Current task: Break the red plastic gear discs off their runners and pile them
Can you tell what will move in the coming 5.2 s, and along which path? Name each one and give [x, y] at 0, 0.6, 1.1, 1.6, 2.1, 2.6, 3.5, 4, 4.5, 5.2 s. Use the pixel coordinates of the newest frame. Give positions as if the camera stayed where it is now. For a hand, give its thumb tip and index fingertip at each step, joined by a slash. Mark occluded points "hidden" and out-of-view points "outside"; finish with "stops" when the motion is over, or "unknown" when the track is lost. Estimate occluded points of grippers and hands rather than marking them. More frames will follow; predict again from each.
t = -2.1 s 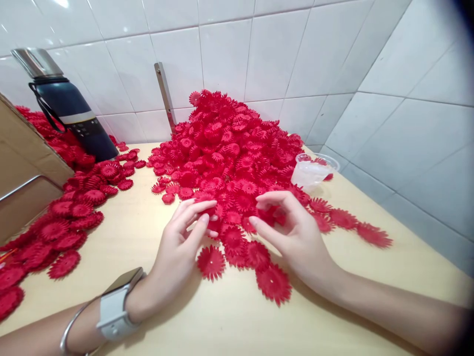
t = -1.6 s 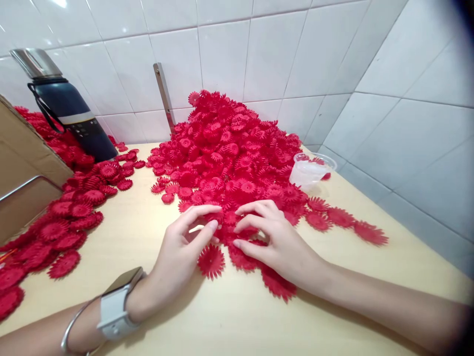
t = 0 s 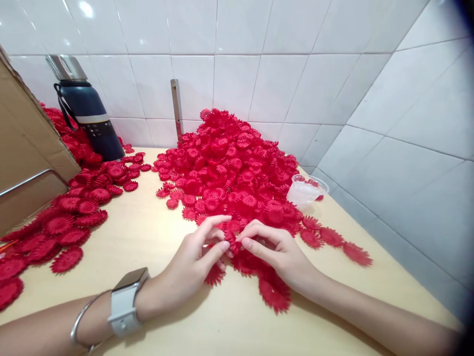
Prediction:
stack of red gear discs: [233, 237] [233, 243] [223, 239] [233, 244] [225, 232] [235, 243] [228, 243] [235, 242] [234, 244] [236, 246]
left hand: [230, 241]/[233, 222] [233, 244]/[240, 225] [225, 242]/[230, 227] [233, 249]/[237, 232] [227, 235]/[228, 226] [237, 252]/[239, 236] [232, 249]/[234, 236] [236, 245]/[239, 227] stops
right hand: [241, 240]/[239, 250] [241, 247]/[240, 253] [248, 238]/[251, 249] [247, 236]/[250, 246] [252, 223]/[254, 234] [238, 259]/[244, 261] [259, 224]/[262, 233] [239, 253]/[244, 256] [240, 250]/[242, 258] [240, 249]/[241, 260]

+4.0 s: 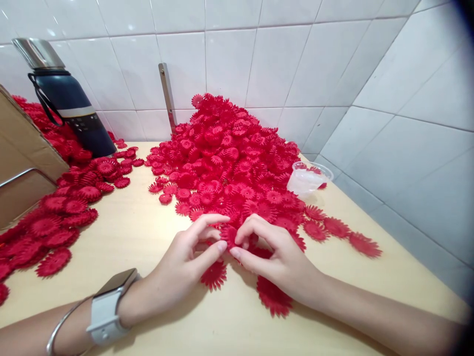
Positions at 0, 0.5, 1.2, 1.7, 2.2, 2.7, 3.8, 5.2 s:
stack of red gear discs: [229, 238] [228, 241] [230, 243] [230, 243] [224, 243] [215, 232] [229, 241] [211, 225]
left hand: [229, 243]/[233, 222] [228, 241]/[233, 224] [229, 242]/[233, 224] [234, 250]/[235, 229] [218, 249]/[225, 233] [213, 236]/[218, 221] [223, 244]/[232, 233] [210, 234]/[215, 219]
right hand: [234, 249]/[239, 253] [235, 246]/[237, 255] [235, 245]/[236, 258] [235, 246]/[236, 258] [240, 236]/[244, 249] [251, 216]/[253, 227] [236, 242]/[238, 252] [261, 211]/[265, 222]

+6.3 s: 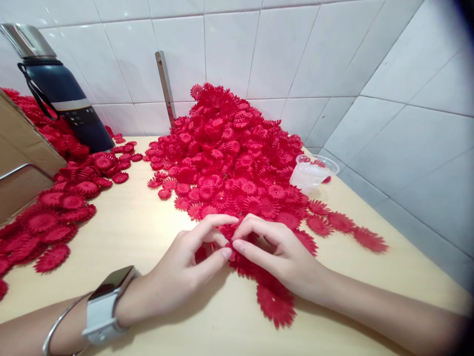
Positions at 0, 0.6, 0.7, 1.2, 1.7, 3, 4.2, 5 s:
stack of red gear discs: [230, 239] [227, 237] [219, 230] [227, 233] [229, 237] [227, 234] [207, 218] [231, 241]
left hand: [231, 249]/[240, 225] [224, 242]/[231, 223] [217, 235]/[224, 220] [225, 235]/[229, 223] [230, 245]/[239, 225] [222, 239]/[229, 225] [207, 219]/[200, 232] [223, 249]/[228, 263]
right hand: [236, 243]/[237, 253] [241, 240]/[241, 249] [245, 229]/[247, 236] [244, 226]/[250, 232] [236, 243]/[235, 255] [247, 225]/[253, 236] [259, 205]/[259, 216] [236, 242]/[249, 266]

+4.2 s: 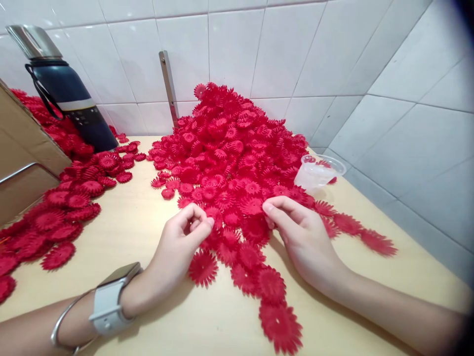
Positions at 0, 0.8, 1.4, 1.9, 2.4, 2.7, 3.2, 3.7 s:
stack of red gear discs: [211, 218] [235, 241] [205, 224] [199, 225] hidden hidden hidden hidden
flat red gear disc: [280, 325] [280, 325] [280, 325] [262, 298] hidden hidden hidden hidden
left hand: [211, 219]/[204, 232] [227, 250]/[232, 264] [209, 213]/[212, 213] [198, 220]/[212, 206] [206, 259]/[237, 260] [211, 264]/[240, 271] [242, 347]/[265, 350] [248, 351]/[260, 346]
right hand: [263, 206]/[264, 217] [240, 242]/[254, 267] [259, 214]/[251, 224] outside/[199, 274] [196, 225]/[197, 228] [209, 156]/[208, 149] [138, 168]/[138, 162] [125, 173]/[123, 163]

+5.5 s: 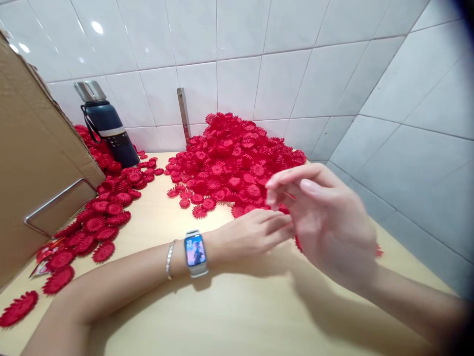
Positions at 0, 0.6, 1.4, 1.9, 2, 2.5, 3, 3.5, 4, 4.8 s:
red spiky gear disc: hidden [255, 236] [258, 231] [258, 229] [257, 230] [257, 232] [259, 225] [270, 226] [270, 233] [266, 228]
right hand: [294, 186]/[283, 189] [245, 248]/[248, 238] [254, 242]/[252, 220] [259, 233]/[254, 240] [262, 234]/[252, 240] [258, 235]/[241, 224] [254, 236]/[245, 221] [262, 227]/[250, 203] [266, 230]/[257, 223] [263, 229]/[251, 221]

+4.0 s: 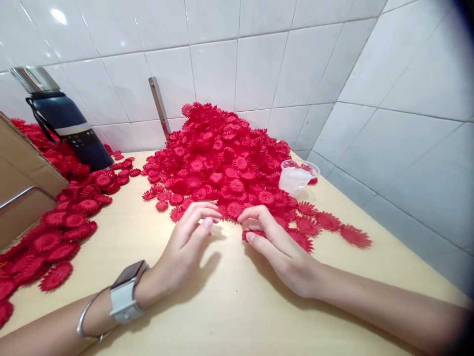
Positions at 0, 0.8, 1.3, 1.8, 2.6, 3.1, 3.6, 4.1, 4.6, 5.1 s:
red spiky gear disc: [253, 235] [248, 229] [247, 233] [248, 234] [246, 230] [233, 240] [240, 242] [243, 249] [242, 232] [243, 233]
left hand: [210, 218]/[224, 222] [211, 218]/[225, 223] [210, 218]/[224, 223] [210, 218]/[224, 222] [218, 225]/[228, 229] [228, 236]/[233, 249] [212, 218]/[227, 228] stops
right hand: [248, 231]/[238, 224] [244, 231]/[231, 223] [241, 232]/[230, 233] [240, 232]/[233, 233] [241, 236]/[229, 222] [238, 260]/[218, 228] [233, 255]/[223, 233] [236, 251]/[238, 261] [239, 238]/[221, 219] [239, 238]/[222, 221]

